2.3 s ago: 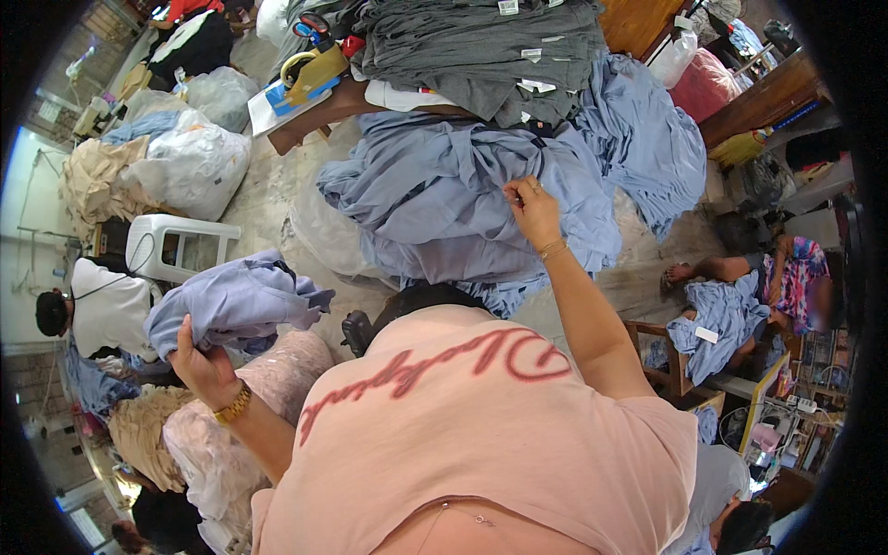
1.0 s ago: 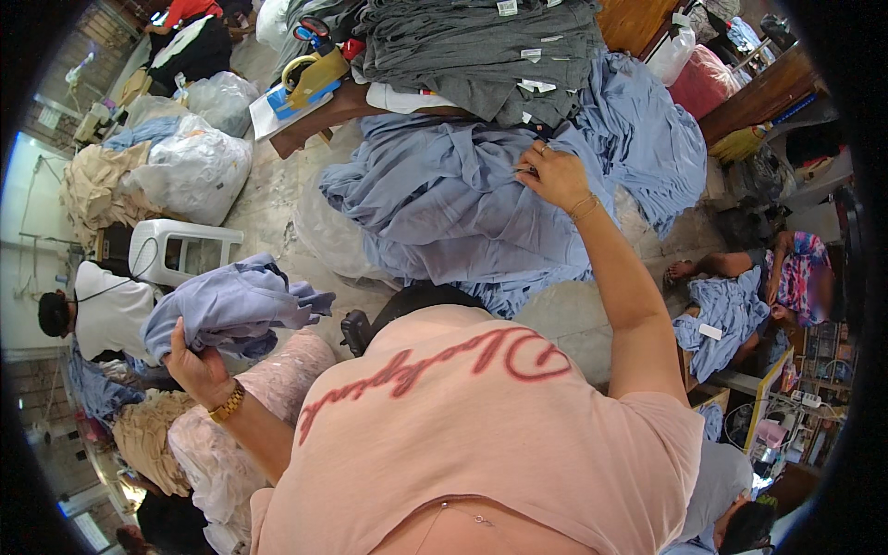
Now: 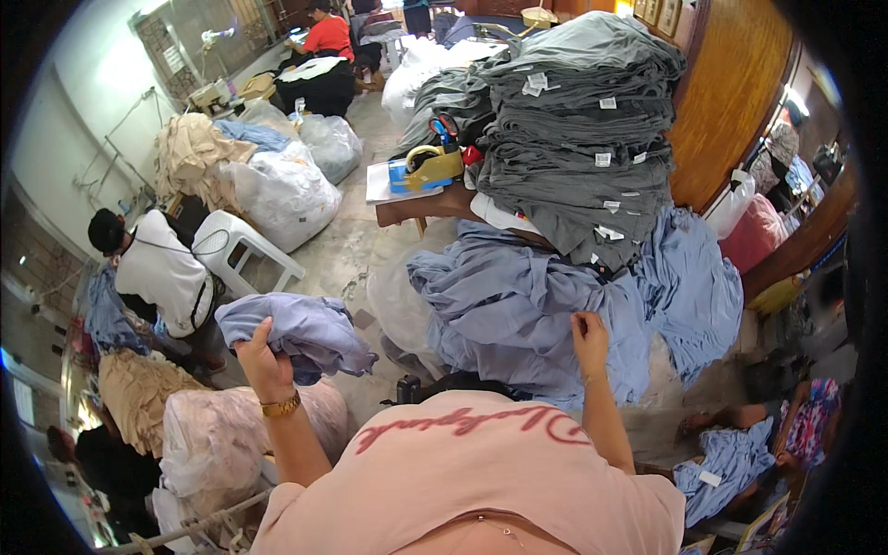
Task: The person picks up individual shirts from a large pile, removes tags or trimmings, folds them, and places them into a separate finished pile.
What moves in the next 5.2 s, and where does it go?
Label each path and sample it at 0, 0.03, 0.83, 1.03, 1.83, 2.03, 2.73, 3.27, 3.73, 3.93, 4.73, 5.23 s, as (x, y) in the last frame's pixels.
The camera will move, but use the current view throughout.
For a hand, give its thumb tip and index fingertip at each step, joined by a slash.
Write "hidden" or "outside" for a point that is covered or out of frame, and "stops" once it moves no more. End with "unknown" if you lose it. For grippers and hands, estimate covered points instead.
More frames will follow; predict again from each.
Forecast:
light blue shirt: (302, 333) (301, 333) (312, 336) (322, 336) (347, 370) (366, 304) (474, 301) (458, 300) (438, 324) (426, 314) (442, 309) (387, 301)
small thread snips: (581, 327) (582, 327) (574, 333) (580, 336) (610, 361) (615, 356) (607, 313) (599, 318) stops
left hand: (264, 320)/(247, 308) (266, 321)/(248, 309) (288, 345)/(272, 312) (293, 342)/(281, 314) (316, 328)/(313, 315) (302, 266)/(307, 236) (457, 322)/(458, 316) (432, 333)/(422, 322) (407, 308)/(443, 304) (376, 294)/(398, 279) (365, 287)/(386, 283) (344, 314)/(368, 300)
right hand: (574, 319)/(580, 314) (575, 322)/(582, 315) (564, 337)/(571, 318) (571, 340)/(578, 320) (602, 365)/(608, 347) (605, 358)/(613, 341) (598, 318)/(606, 299) (507, 315)/(520, 296) (472, 347)/(477, 332) (478, 357)/(486, 329) (481, 292)/(465, 290) (421, 281)/(410, 283)

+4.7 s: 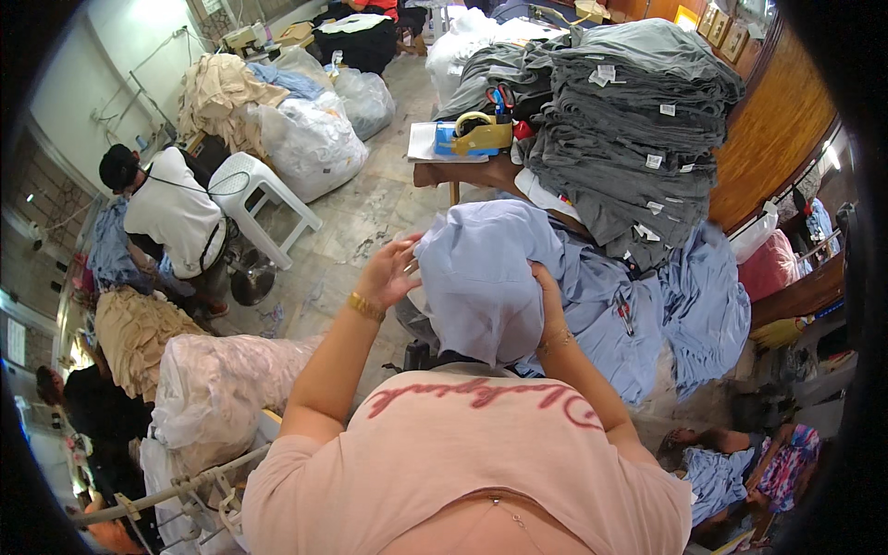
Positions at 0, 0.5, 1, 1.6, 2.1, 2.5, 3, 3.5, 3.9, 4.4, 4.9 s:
light blue shirt: (483, 277) (426, 260) (315, 288) (308, 295) (317, 299) (317, 302) (314, 300) (329, 284) (329, 283) (328, 283) (329, 275)
left hand: (407, 242)/(426, 242) (378, 269)/(403, 258) (284, 308)/(298, 295) (281, 312)/(295, 307) (291, 314)/(303, 308) (292, 315)/(305, 310) (288, 312)/(301, 306) (303, 297)/(314, 291) (303, 293)/(316, 289) (301, 294)/(313, 289) (304, 286)/(314, 281)
right hand: (525, 266)/(508, 262) (468, 244)/(454, 246) (447, 134)/(451, 136) (453, 126)/(453, 128) (437, 133)/(455, 135) (440, 134)/(450, 138) (446, 134)/(453, 132) (437, 131)/(457, 136) (441, 140)/(454, 138) (444, 140)/(454, 134) (448, 141)/(455, 131)

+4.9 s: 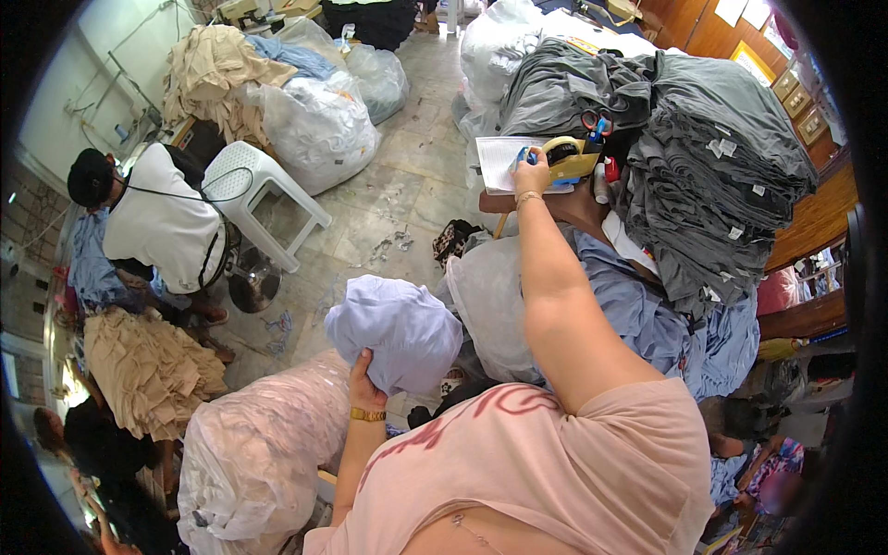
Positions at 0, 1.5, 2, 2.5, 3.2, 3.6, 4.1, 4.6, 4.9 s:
light blue shirt: (394, 330) (402, 305) (461, 307) (560, 338) (585, 342) (623, 115) (450, 345) outside outside
small piece of masking tape: (531, 151) (513, 170) (480, 296) (569, 326) (600, 320) (641, 79) (436, 318) hidden hidden
left hand: (367, 350)/(371, 335) (374, 323)/(381, 310) (437, 308)/(450, 292) (525, 327)/(542, 316) (538, 319)/(536, 309) (421, 343)/(422, 341) (379, 415)/(378, 415) (378, 381)/(377, 380) (420, 338)/(423, 337)
right hand: (521, 160)/(529, 149) (501, 171)/(514, 162) (479, 300)/(489, 287) (618, 332)/(628, 323) (622, 349)/(620, 310) (654, 117)/(654, 97) (456, 320)/(452, 311) outside (456, 386)/(390, 366)

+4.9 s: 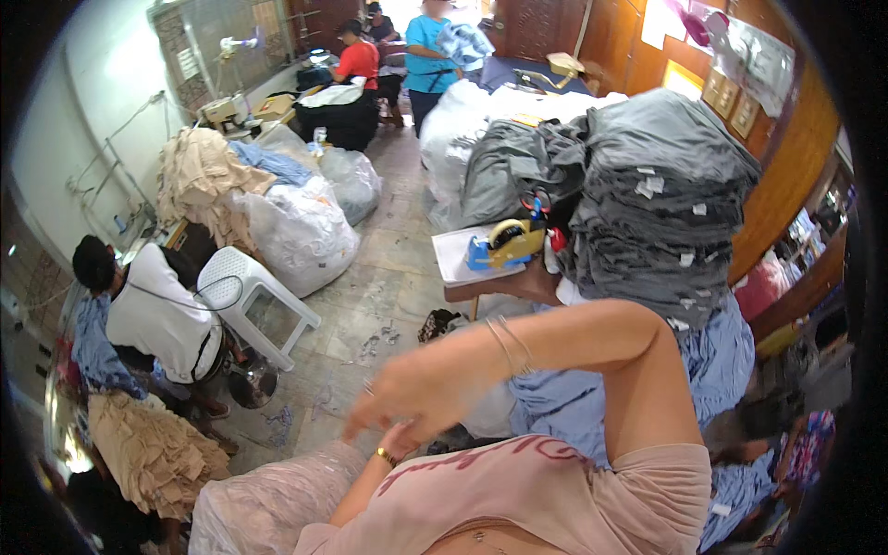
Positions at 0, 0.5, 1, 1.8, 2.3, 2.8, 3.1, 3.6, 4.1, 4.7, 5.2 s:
light blue buttoned shirt: (562, 405) (562, 405) (569, 391) (605, 385) (627, 397) (585, 395) (572, 387) (588, 398) (674, 332) (660, 342) (635, 374)
small thread snips: (665, 402) (665, 402) (671, 405) (755, 377) (786, 410) (721, 393) (716, 406) (708, 429) hidden hidden (765, 407)
left hand: (409, 422)/(412, 421) (492, 429)/(495, 429) (579, 398)/(578, 386) (573, 301)/(568, 307) (561, 369)/(556, 364) (534, 390)/(535, 383) (497, 405)/(490, 398) (535, 407)/(550, 399) (593, 256)/(597, 233) (585, 187)/(576, 173) (515, 408)/(517, 396)
right hand: (400, 441)/(353, 429) (711, 391)/(710, 378) (658, 410)/(662, 402) (742, 374)/(741, 374) (780, 393)/(780, 388) (706, 386)/(703, 389) (687, 400)/(683, 405) (706, 413)/(707, 419) (822, 335)/(817, 335) (811, 298)/(809, 304) (754, 399)/(752, 398)

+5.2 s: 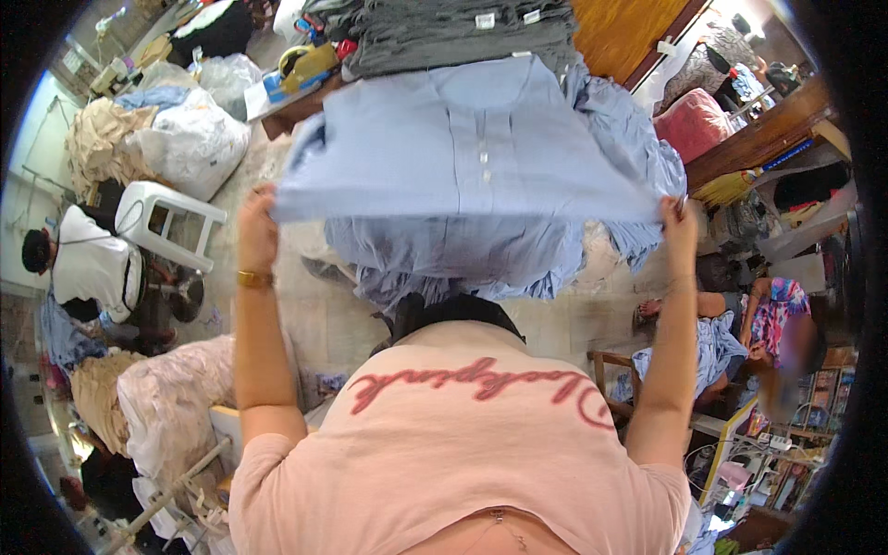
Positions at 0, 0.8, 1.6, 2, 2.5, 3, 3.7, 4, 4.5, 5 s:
light blue buttoned shirt: (465, 160) (459, 210) (459, 210) (459, 207) (456, 207) (457, 205) (461, 210) (463, 211) (468, 208) (475, 203)
small thread snips: (680, 207) (539, 254) (488, 259) (493, 230) (503, 231) (497, 245) (515, 233) (520, 264) (532, 238) (540, 244)
left hand: (273, 195)/(275, 184) (471, 264)/(460, 259) (470, 260)/(464, 264) (472, 253)/(471, 257) (420, 250)/(420, 252) (427, 227)/(432, 217) (464, 239)/(462, 237) (465, 250)/(465, 251) (483, 246)/(475, 238) (485, 242)/(474, 236)
right hand: (668, 203)/(666, 203) (538, 258)/(542, 244) (492, 261)/(500, 256) (492, 236)/(502, 230) (498, 233)/(505, 227) (494, 254)/(481, 234) (511, 237)/(511, 227) (519, 257)/(519, 252) (522, 239)/(524, 229) (529, 242)/(530, 235)

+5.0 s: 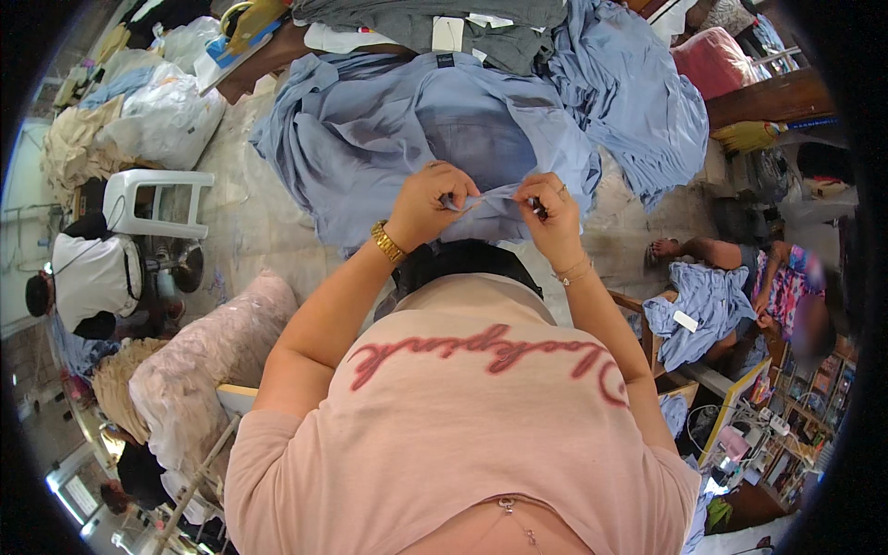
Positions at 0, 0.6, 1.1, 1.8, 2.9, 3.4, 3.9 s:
small thread snips: (536, 207) (561, 146) (521, 127) (498, 123) (483, 186) (460, 178) (465, 192)
left hand: (467, 206)/(452, 202) (429, 134)/(427, 120) (447, 131)/(437, 120) (451, 132)/(447, 123) (453, 164)/(458, 148) (453, 181)/(453, 171) (465, 197)/(459, 191)
right hand: (523, 203)/(522, 197) (558, 154)/(554, 140) (510, 142)/(515, 132) (486, 129)/(497, 125) (483, 192)/(476, 179) (498, 166)/(495, 173) (488, 187)/(488, 182)

